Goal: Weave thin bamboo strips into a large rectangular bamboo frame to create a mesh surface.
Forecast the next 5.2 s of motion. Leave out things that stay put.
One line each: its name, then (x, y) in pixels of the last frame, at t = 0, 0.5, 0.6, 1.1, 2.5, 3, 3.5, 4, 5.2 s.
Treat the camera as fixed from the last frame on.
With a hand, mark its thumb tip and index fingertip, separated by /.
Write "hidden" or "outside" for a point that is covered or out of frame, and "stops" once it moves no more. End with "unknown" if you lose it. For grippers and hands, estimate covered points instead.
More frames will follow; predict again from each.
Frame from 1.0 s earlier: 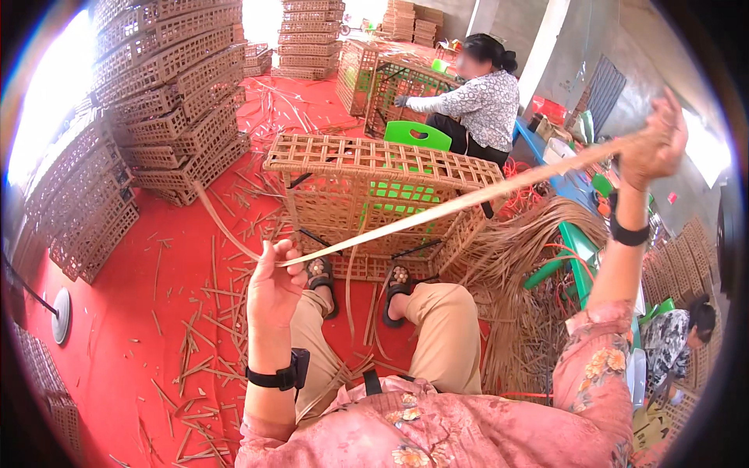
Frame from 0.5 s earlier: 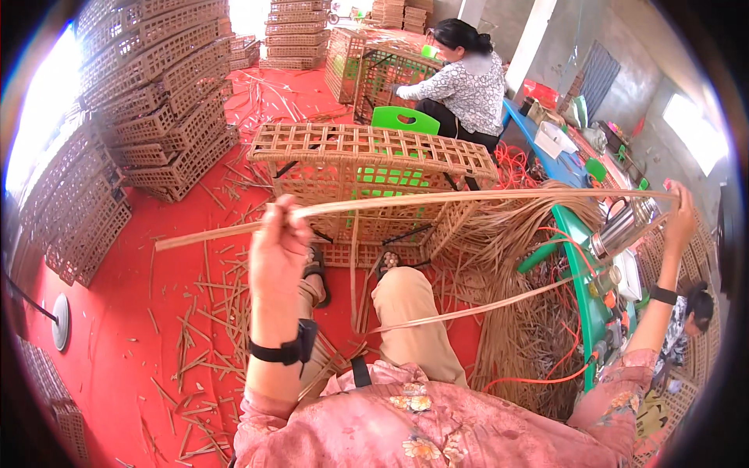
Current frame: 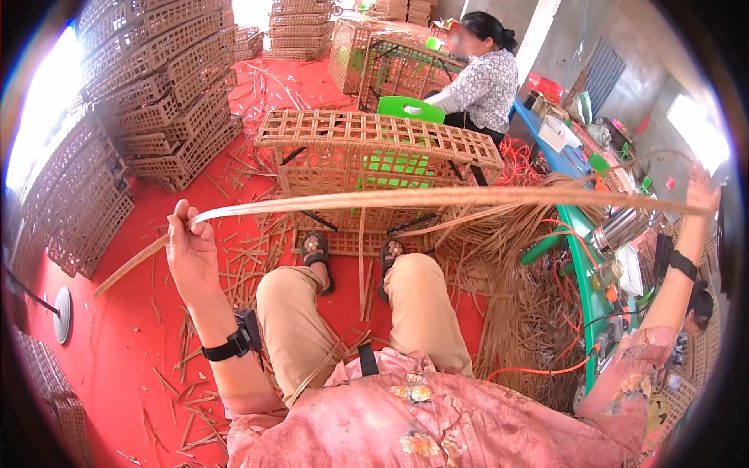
long thin bamboo strip: (468, 195) (384, 305) (385, 315) (424, 269) hidden (447, 284) (449, 258) (440, 258) hidden
large rectangular woven bamboo frame: (374, 175) (374, 175) (374, 175) (374, 175) (377, 187) (379, 232) (376, 211) (375, 199) (395, 238)
left hand: (168, 220)/(182, 203) (213, 202)/(234, 194) (291, 199)/(318, 203) (433, 291)/(437, 298) (248, 149)/(251, 162) (238, 216)/(231, 220) (233, 195)/(231, 202) (226, 183)/(223, 191) (376, 194)/(371, 185)
right hand: (717, 186)/(703, 167) (579, 367)/(581, 356) (558, 349)/(558, 334) (430, 237)/(403, 227) (433, 279)/(423, 282) (451, 286)/(441, 285) (455, 264)/(444, 261) (442, 244)/(433, 240) (421, 231)/(417, 220)

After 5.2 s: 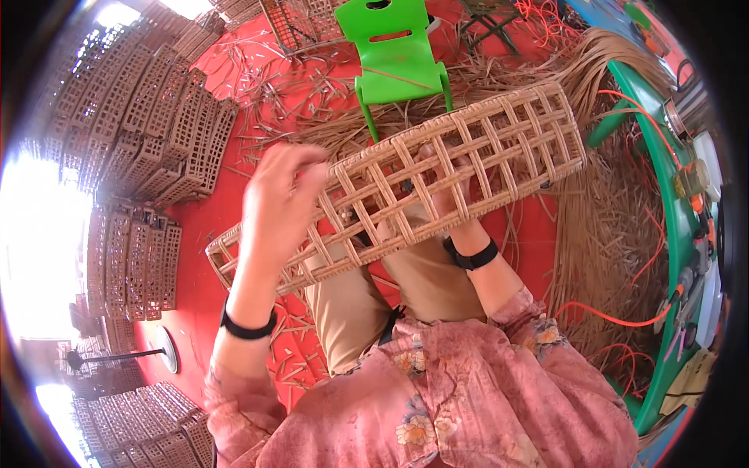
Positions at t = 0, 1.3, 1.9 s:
large rectangular woven bamboo frame: (398, 187) (450, 242) (446, 240)
left hand: (318, 172)/(313, 159) (449, 244)/(442, 226) (448, 247)/(438, 233)
right hand: (428, 166)/(421, 150) (477, 238)/(456, 224) (488, 245)/(464, 219)

